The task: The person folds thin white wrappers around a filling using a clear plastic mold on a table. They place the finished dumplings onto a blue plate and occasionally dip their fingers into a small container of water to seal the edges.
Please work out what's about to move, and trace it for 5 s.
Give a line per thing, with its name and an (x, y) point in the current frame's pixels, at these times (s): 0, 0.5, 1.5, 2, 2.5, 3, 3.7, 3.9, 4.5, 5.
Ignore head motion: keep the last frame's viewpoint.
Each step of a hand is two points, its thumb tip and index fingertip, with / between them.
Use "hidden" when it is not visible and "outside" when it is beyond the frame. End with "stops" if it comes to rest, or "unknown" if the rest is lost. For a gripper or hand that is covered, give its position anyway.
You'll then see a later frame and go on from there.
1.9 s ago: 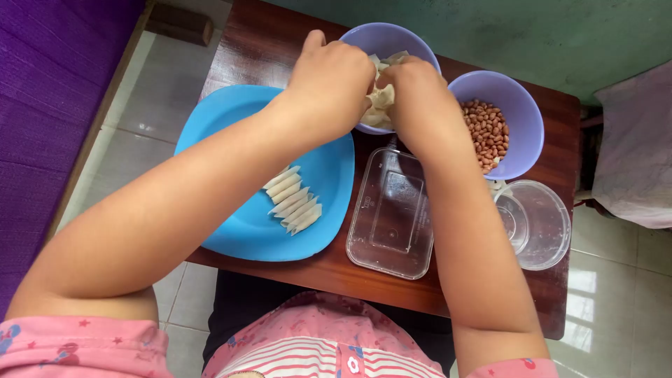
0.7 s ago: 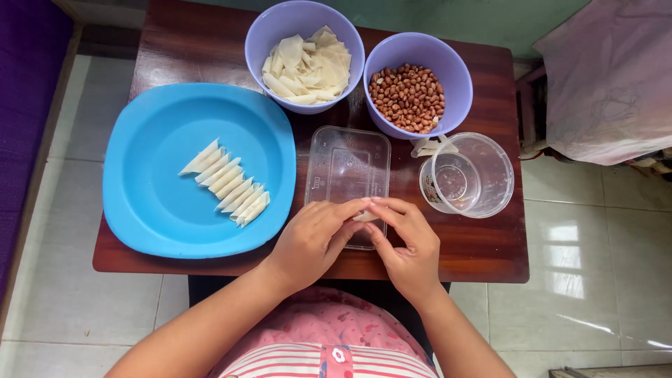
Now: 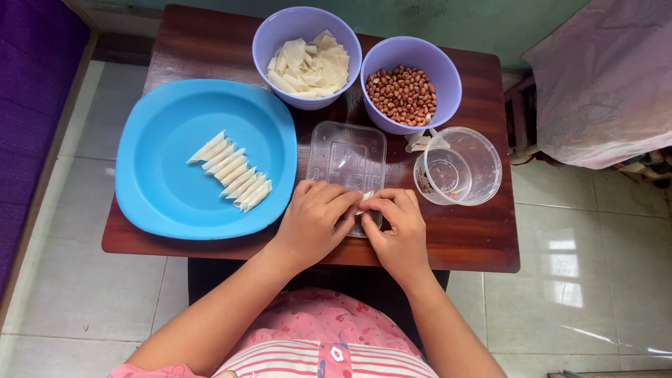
thin white wrapper: (364, 202) (358, 209) (354, 200) (353, 203) (355, 208) (353, 209) (358, 200) (360, 201) (353, 207) (353, 207)
left hand: (354, 206)/(360, 197) (352, 206)/(362, 201) (343, 200)/(356, 187) (343, 203)/(349, 193) (345, 206)/(347, 195) (346, 218)/(351, 196) (343, 213)/(356, 189) (340, 216)/(356, 188) (389, 100)/(382, 111) (411, 66)/(416, 81)
right hand: (363, 210)/(361, 207) (364, 215)/(361, 212) (357, 215)/(356, 211) (353, 215)/(357, 214) (353, 217)/(351, 195) (353, 217)/(354, 200) (358, 214)/(356, 208) (362, 214)/(359, 205) (453, 98)/(447, 90) (448, 86)/(440, 92)

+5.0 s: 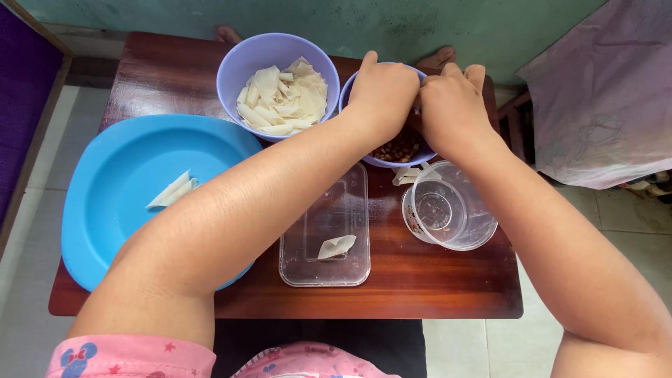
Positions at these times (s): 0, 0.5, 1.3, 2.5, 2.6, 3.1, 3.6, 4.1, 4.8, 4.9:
thin white wrapper: (337, 247) (337, 247) hidden (340, 235) (340, 232) (343, 238) stops
left hand: (397, 92)/(403, 108) (391, 98)/(396, 113) (399, 179)/(389, 179) (327, 256)/(332, 249) (328, 254)/(331, 246) (330, 261)/(334, 249) (329, 261)/(333, 244) (328, 258)/(335, 243) (330, 262)/(332, 250) (330, 262)/(332, 251)
right hand: (438, 113)/(429, 120) (435, 113)/(426, 119) (424, 129)/(428, 129) (339, 258)/(337, 253) (341, 256)/(337, 251) (339, 259)/(335, 256) (339, 262)/(336, 253) (337, 266)/(334, 254) stops

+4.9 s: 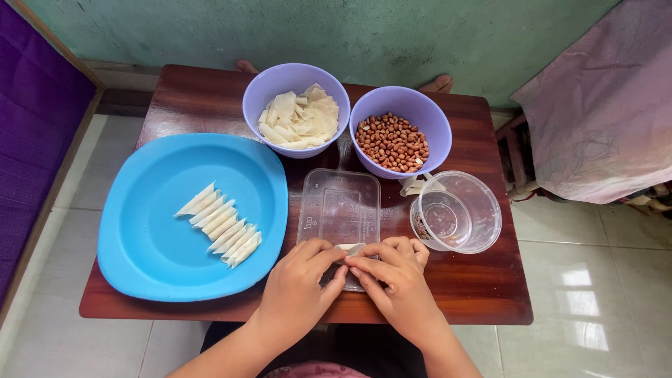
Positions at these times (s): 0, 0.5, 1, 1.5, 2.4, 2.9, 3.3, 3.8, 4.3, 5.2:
right hand: (356, 269)/(344, 261) (356, 266)/(350, 259) (351, 270)/(349, 261) (352, 269)/(348, 262) (356, 266)/(352, 263) stops

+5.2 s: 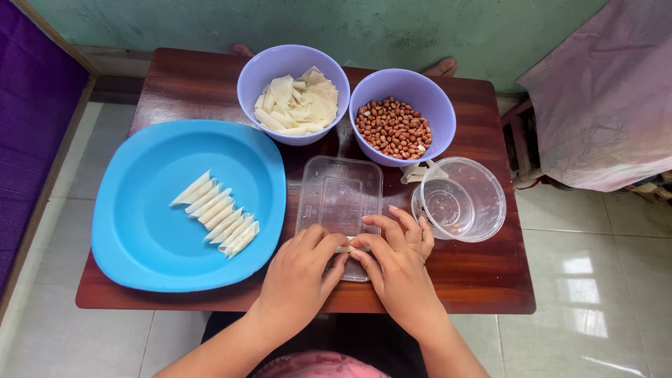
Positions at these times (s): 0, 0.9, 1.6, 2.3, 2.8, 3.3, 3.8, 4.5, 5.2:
right hand: (357, 251)/(354, 249) (352, 249)/(351, 244) (353, 250)/(351, 239) (351, 246)/(351, 241) (352, 250)/(351, 243) (354, 251)/(350, 245) (354, 250)/(350, 244) (353, 253)/(350, 245) (445, 215)/(446, 202)

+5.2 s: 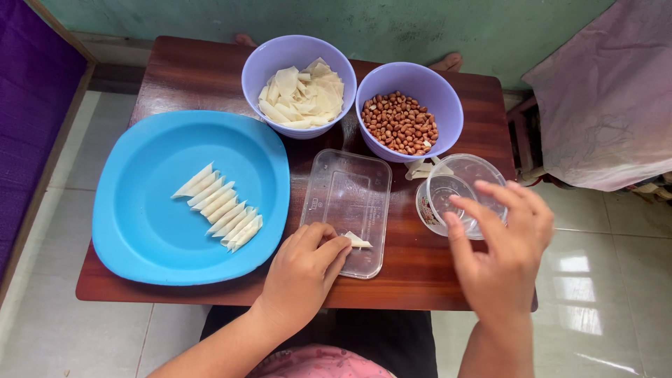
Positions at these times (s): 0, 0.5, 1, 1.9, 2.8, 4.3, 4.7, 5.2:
left hand: (346, 247)/(345, 242) (346, 247)/(345, 244) (345, 247)/(344, 243) (346, 247)/(345, 242) (345, 247)/(345, 244) (343, 243)/(345, 237) (341, 242)/(345, 234) (341, 241)/(340, 229)
right hand: (453, 212)/(454, 199) (435, 217)/(438, 224) (479, 208)/(443, 208) (484, 212)/(461, 192) (375, 248)/(354, 242) (353, 247)/(353, 239) (354, 238)/(351, 233) (352, 238)/(349, 235)

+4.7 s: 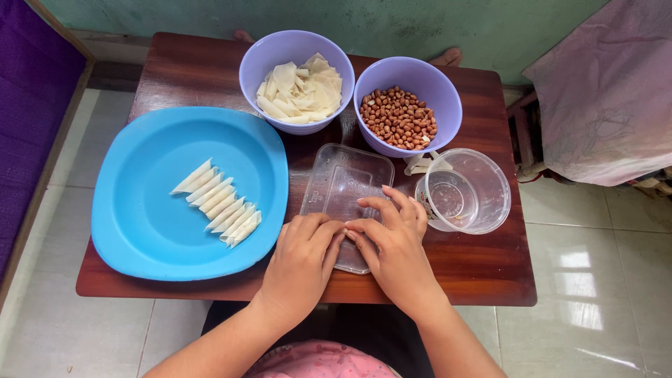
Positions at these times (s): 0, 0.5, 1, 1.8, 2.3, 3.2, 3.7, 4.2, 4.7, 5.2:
thin white wrapper: (345, 229) (344, 228) (346, 228) (347, 227) (354, 240) (347, 252) (245, 236) (158, 173) (177, 171) (181, 174)
left hand: (339, 237)/(343, 228) (339, 235)/(339, 224) (340, 235)/(341, 225) (346, 242)/(346, 207) (348, 247)/(352, 233) (343, 258)/(344, 249) (242, 246)/(240, 237) (152, 184)/(151, 177) (166, 177)/(169, 172) (167, 176)/(170, 173)
right hand: (352, 232)/(349, 228) (350, 232)/(347, 230) (353, 235)/(347, 224) (359, 229)/(353, 225) (362, 237)/(350, 234) (353, 253)/(350, 249) (249, 239)/(247, 233) (166, 173)/(163, 169) (182, 165)/(178, 165) (185, 167)/(187, 168)

